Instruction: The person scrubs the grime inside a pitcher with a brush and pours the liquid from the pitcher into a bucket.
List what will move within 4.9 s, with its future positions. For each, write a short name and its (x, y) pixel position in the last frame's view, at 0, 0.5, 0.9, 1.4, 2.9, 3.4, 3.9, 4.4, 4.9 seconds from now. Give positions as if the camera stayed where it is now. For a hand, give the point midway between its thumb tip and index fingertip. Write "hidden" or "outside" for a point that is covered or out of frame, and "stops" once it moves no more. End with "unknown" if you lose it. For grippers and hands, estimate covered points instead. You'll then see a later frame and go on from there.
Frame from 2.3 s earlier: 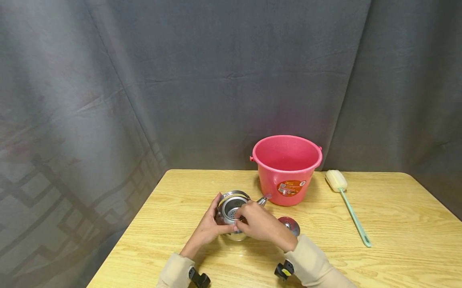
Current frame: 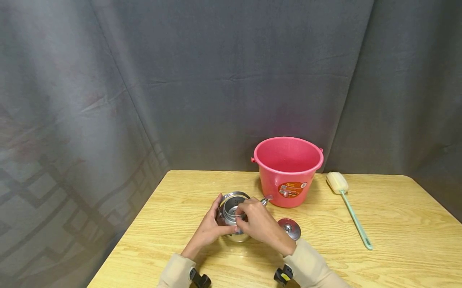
perforated steel tea strainer: (235, 208) (235, 206) (234, 205) (235, 204) (245, 203) (254, 203) (265, 203) (281, 204) (293, 207)
right hand: (240, 220) (238, 216) (237, 216) (238, 215) (251, 217) (261, 217) (272, 219) (287, 221) (299, 223)

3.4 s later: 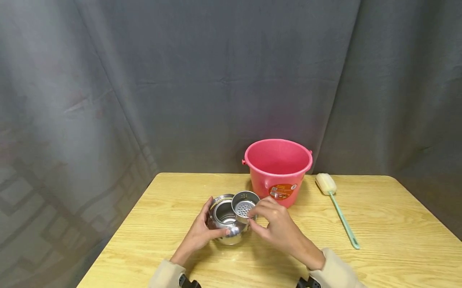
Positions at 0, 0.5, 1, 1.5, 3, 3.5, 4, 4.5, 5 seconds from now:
perforated steel tea strainer: (245, 206) (256, 205) (272, 207) (284, 209) (305, 215) (309, 217) (314, 219) (313, 222) (313, 224)
right hand: (252, 220) (263, 222) (278, 223) (290, 225) (312, 231) (316, 232) (320, 234) (320, 237) (320, 238)

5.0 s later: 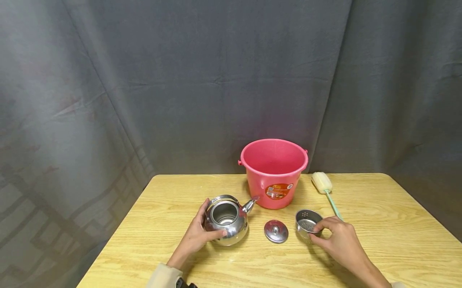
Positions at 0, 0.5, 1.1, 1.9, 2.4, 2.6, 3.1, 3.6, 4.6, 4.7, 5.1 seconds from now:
right hand: (317, 237) (316, 239) (314, 240) (312, 246) (311, 245) (311, 245) (309, 242) (310, 235) (317, 224) (318, 223) (323, 219)

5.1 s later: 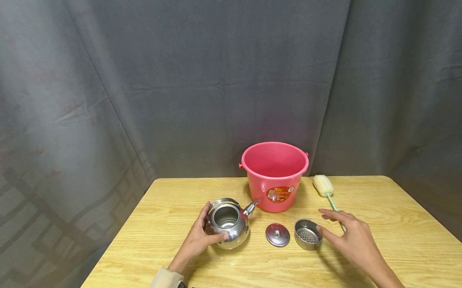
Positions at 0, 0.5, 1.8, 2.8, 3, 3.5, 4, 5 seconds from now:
right hand: (324, 221) (331, 220) (346, 218) (353, 220) (354, 223) (353, 227) (352, 231) (355, 232)

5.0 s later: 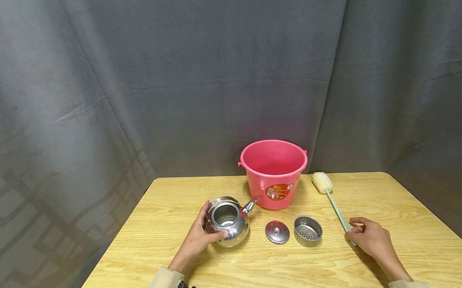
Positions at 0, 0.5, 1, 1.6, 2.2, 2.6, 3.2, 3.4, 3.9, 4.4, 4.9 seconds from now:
sponge brush with green handle: (335, 205) (336, 204) (336, 203) (336, 203) (338, 203) (343, 200) (347, 198) (349, 199) (352, 199) stops
right hand: (355, 228) (356, 224) (349, 217) (350, 217) (355, 216) (359, 214) (365, 214) (367, 214) (371, 214) stops

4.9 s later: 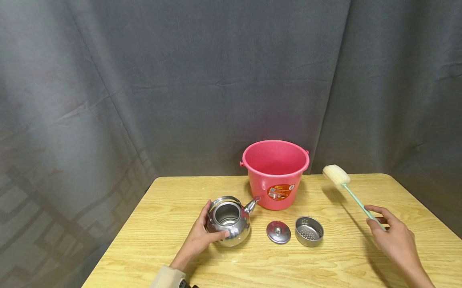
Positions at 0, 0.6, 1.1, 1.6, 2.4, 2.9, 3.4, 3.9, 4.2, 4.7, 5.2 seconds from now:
sponge brush with green handle: (355, 198) (356, 197) (358, 194) (359, 193) (362, 191) (361, 192) (356, 194) (347, 194) (339, 196) (325, 197) (309, 200)
right hand: (375, 214) (377, 215) (380, 214) (384, 214) (390, 214) (390, 215) (386, 216) (377, 217) (370, 218) (356, 219) (338, 220)

